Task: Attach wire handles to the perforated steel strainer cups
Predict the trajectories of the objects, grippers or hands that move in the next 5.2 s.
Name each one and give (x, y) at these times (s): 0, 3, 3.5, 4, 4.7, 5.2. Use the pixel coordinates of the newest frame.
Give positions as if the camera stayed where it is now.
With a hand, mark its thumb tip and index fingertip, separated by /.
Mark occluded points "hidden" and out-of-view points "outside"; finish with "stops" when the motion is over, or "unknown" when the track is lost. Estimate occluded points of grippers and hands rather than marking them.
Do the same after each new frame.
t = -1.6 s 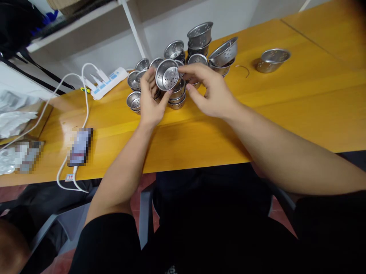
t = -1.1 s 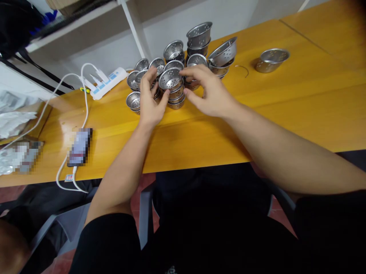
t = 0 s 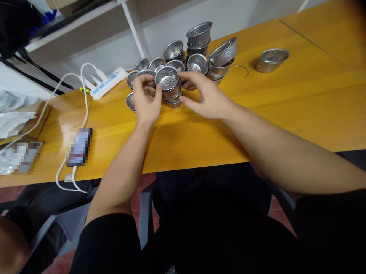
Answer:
perforated steel strainer cup: (271, 60) (185, 107) (180, 109) (178, 105) (182, 106) (185, 105)
curved wire handle: (244, 68) (242, 70) (237, 79) (231, 89) (215, 88) (199, 53)
left hand: (158, 88)/(152, 79) (191, 124)/(186, 98) (190, 124)/(184, 103) (190, 121)/(183, 98) (194, 123)/(185, 96) (195, 118)/(188, 93)
right hand: (175, 103)/(171, 77) (242, 71)/(247, 72) unknown

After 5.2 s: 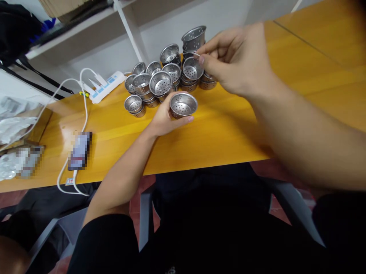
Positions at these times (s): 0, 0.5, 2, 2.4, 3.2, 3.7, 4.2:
perforated steel strainer cup: (183, 106) (181, 101) (182, 102) (182, 102) (181, 100) (178, 97) (118, 83)
curved wire handle: (196, 55) (195, 89) (191, 98) (185, 101) (181, 101) (178, 99) hidden
left hand: (194, 119)/(186, 94) (196, 114)/(183, 86) (193, 113)/(185, 94) (194, 113)/(186, 94) (191, 109)/(182, 90) (190, 108)/(179, 85) (148, 104)/(131, 79)
right hand: (186, 67)/(194, 66) (188, 96)/(192, 91) (182, 95)/(186, 97) (186, 106)/(194, 98) (187, 93)/(189, 93) (187, 110)/(179, 103) (193, 83)/(189, 78)

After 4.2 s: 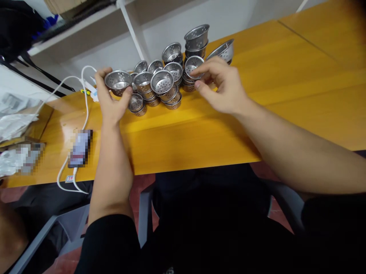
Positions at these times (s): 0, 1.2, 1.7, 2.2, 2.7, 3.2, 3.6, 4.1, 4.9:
perforated steel strainer cup: (162, 82) (162, 82) (171, 75) (181, 66) stops
perforated steel strainer cup: (118, 82) hidden (139, 90) (140, 87) (142, 85) (141, 85) (136, 79) (173, 100) (175, 102)
stack of steel strainer cups: (172, 98) (171, 96) (176, 88) (184, 80) (187, 81) stops
right hand: (193, 84)/(189, 79) (177, 121)/(166, 105) (174, 117)/(164, 91) (181, 104)/(174, 84) (183, 102)/(177, 89) (179, 104)/(178, 95) (180, 99)/(179, 90) (173, 113)/(173, 113) (175, 112)/(183, 107)

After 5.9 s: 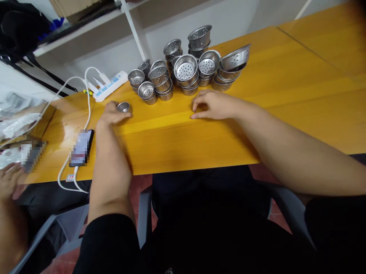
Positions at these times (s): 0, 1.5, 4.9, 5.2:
perforated steel strainer cup: (146, 90) (171, 96) (119, 105) (119, 105)
left hand: (134, 113)/(123, 108) (181, 109)/(173, 85) unknown
right hand: (191, 118)/(194, 113) (174, 113)/(169, 108) (185, 113)/(191, 108) (184, 112)/(187, 109)

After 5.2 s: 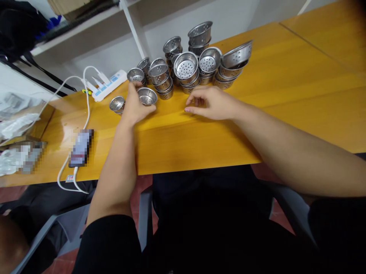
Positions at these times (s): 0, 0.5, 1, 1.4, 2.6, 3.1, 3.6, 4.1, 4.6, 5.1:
perforated steel strainer cup: (146, 97) (171, 105) (172, 104) (173, 103) (140, 84) (113, 99) stops
perforated steel strainer cup: (159, 73) (159, 73) (159, 73) (159, 73) (159, 73) (159, 73) (159, 73) (159, 73) (152, 73) (175, 93)
left hand: (154, 108)/(143, 86) (184, 118)/(177, 96) (183, 118)/(175, 95) (185, 118)/(177, 93) (152, 96)/(134, 71) (124, 96)/(111, 97) (120, 97)/(108, 89) (162, 94)/(155, 77) (156, 88)/(149, 84) (181, 108)/(169, 82)
right hand: (184, 111)/(187, 108) (179, 117)/(173, 118) (177, 118)/(176, 114) (174, 114)/(182, 108) (179, 114)/(185, 108) (185, 115)/(191, 110) (188, 118)/(193, 112) (188, 118)/(192, 112) (187, 118)/(190, 111) (179, 112)/(172, 98)

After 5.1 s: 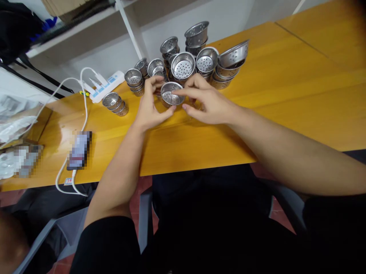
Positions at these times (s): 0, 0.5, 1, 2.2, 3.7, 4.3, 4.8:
perforated steel strainer cup: (172, 94) (174, 105) (173, 108) (130, 104) stops
perforated steel strainer cup: hidden (159, 82) (159, 82) (159, 82) (174, 93) (174, 97) (124, 96)
left hand: (180, 109)/(167, 83) (181, 119)/(177, 92) (177, 122)/(177, 97) (137, 109)/(129, 104) (183, 109)/(174, 76) (182, 111)/(182, 83) (132, 104)/(117, 85)
right hand: (177, 112)/(170, 99) (178, 119)/(182, 115) (177, 119)/(184, 113) (183, 117)/(190, 111) (176, 112)/(172, 106) (175, 106)/(180, 101) (181, 117)/(187, 111)

